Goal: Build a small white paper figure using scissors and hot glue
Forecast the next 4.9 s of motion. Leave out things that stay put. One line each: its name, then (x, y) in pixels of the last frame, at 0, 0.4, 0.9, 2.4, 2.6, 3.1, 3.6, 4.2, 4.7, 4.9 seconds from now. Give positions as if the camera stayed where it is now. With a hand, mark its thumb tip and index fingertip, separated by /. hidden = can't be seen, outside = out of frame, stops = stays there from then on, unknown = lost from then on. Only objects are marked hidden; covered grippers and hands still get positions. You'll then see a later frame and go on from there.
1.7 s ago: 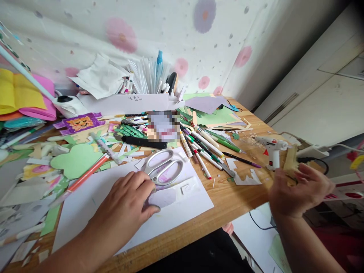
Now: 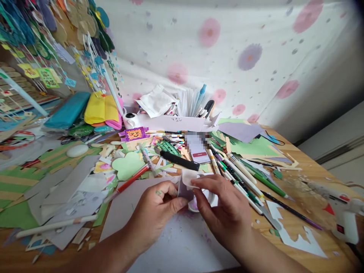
small white and lilac paper piece: (188, 184) (187, 182) (185, 178) (191, 191) (191, 192) (193, 201) (184, 197) (180, 200) (174, 198) (173, 194)
left hand: (187, 198)/(178, 204) (185, 194)/(179, 204) (179, 190)/(174, 202) (197, 206)/(188, 209) (193, 201)/(184, 212) (191, 198)/(182, 205) (178, 180)/(171, 195) (178, 182)/(174, 193) (174, 178)/(165, 192) (172, 174)/(163, 187)
right hand: (198, 193)/(193, 185) (193, 201)/(185, 195) (196, 222)/(188, 210) (193, 177)/(194, 189) (194, 175)/(195, 189) (190, 181)/(195, 194) (182, 196)/(178, 196) (176, 208)/(178, 211) (182, 203)/(170, 207) (205, 185)/(198, 188)

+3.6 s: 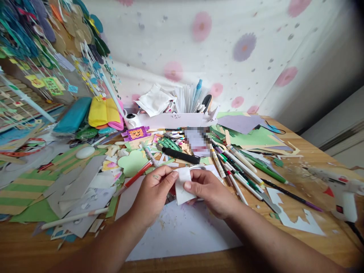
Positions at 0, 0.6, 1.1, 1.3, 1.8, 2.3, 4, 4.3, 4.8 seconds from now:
small white and lilac paper piece: (184, 186) (181, 189) (175, 187) (174, 184) (178, 194) (180, 183) (133, 156) (139, 160) (140, 163)
large silver scissors: (193, 187) (193, 187) (193, 187) (193, 187) hidden hidden hidden hidden (182, 190)
left hand: (178, 172)/(173, 185) (178, 173)/(176, 183) (174, 170)/(167, 183) (172, 166)/(165, 179) (173, 170)/(167, 187) (185, 187)/(178, 193) (133, 150)/(136, 157) (140, 158)/(144, 163) (142, 162)/(145, 167)
right hand: (182, 184)/(179, 186) (177, 196)/(180, 198) (183, 191)/(172, 195) (203, 174)/(197, 177) (176, 182)/(181, 182) (184, 172)/(188, 178) unknown

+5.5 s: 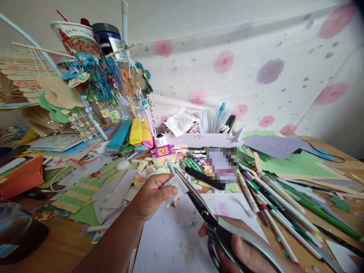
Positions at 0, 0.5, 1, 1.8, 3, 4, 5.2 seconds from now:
small white and lilac paper piece: (176, 188) (182, 188) (202, 212) (209, 209) (209, 202) (183, 172) (210, 212)
large silver scissors: (212, 221) (212, 211) (221, 233) (221, 233) (221, 233) (207, 214) (278, 176)
left hand: (178, 190)/(180, 192) (184, 192)/(183, 194) (208, 224)/(200, 223) (209, 210)/(204, 210) (204, 196)/(206, 205) (180, 173)/(174, 175) (203, 203)/(207, 213)
right hand: (233, 235)/(204, 233) (224, 225)/(210, 202) (210, 225)/(211, 216) (216, 206)/(215, 202) (212, 211)/(211, 190) (220, 237)/(212, 214) (237, 201)/(230, 191)

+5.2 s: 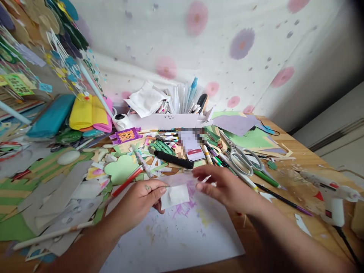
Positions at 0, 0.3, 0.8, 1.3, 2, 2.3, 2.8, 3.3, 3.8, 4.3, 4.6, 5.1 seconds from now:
small white and lilac paper piece: (175, 196) (177, 189) (190, 178) (181, 199) (174, 198) (173, 198) (178, 195) (178, 200) (178, 189) (176, 186) (177, 189) (178, 195)
left hand: (168, 189)/(172, 197) (169, 192)/(174, 187) (165, 187)/(169, 183) (173, 198)/(179, 194) (174, 198)/(178, 197) (172, 197)/(176, 196) (173, 197)/(169, 203) (175, 191)/(173, 203) (175, 188)/(177, 189) (166, 178)/(172, 181) (175, 188)/(178, 183) (177, 200)/(183, 189)
right hand: (200, 181)/(195, 172) (183, 191)/(182, 176) (198, 182)/(193, 182) (190, 199)/(188, 200) (192, 200)/(187, 199) (189, 200)/(185, 200) (184, 196)/(186, 195) (186, 186)/(191, 200) (190, 180)/(191, 193) (188, 183)/(191, 195) (187, 190)/(194, 195) (183, 192)/(189, 199)

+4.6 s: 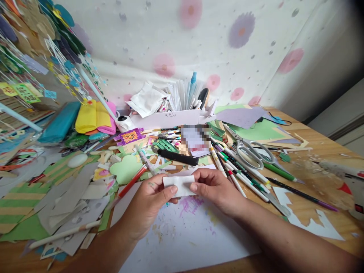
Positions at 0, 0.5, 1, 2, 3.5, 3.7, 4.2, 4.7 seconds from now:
small white and lilac paper piece: (180, 186) (181, 192) (181, 190) (182, 187) (176, 188) (174, 185) (179, 197) (183, 199)
left hand: (178, 185)/(182, 179) (181, 197)/(186, 185) (179, 196)/(182, 186) (179, 194)/(180, 182) (177, 185)/(176, 185) (179, 186)/(180, 179) (183, 203)/(172, 208) (187, 200)/(181, 202)
right hand: (190, 185)/(198, 191) (186, 188)/(194, 195) (184, 198)/(183, 184) (187, 193)/(186, 183) (185, 189)/(190, 198) (185, 188)/(191, 197) (184, 194)/(190, 196) (186, 187)/(193, 194)

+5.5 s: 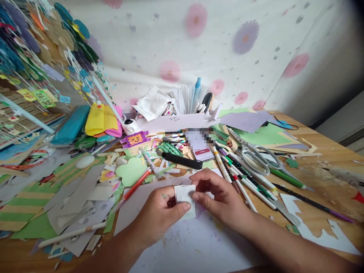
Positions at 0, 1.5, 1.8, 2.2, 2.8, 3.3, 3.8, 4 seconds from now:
small white and lilac paper piece: (185, 200) (186, 196) (185, 191) (185, 191) (186, 195) (186, 200) (189, 200) (191, 205)
left hand: (190, 204)/(190, 202) (188, 202)/(179, 211) (187, 200)/(184, 202) (183, 199)/(178, 206) (182, 199)/(172, 209) (184, 201)/(177, 213) (192, 201)/(189, 206) (192, 204)/(195, 206)
right hand: (193, 194)/(191, 187) (198, 193)/(197, 199) (198, 198)/(195, 203) (198, 201)/(192, 199) (201, 192)/(189, 193) (196, 198)/(193, 197) (199, 198)/(199, 200) (198, 195)/(203, 201)

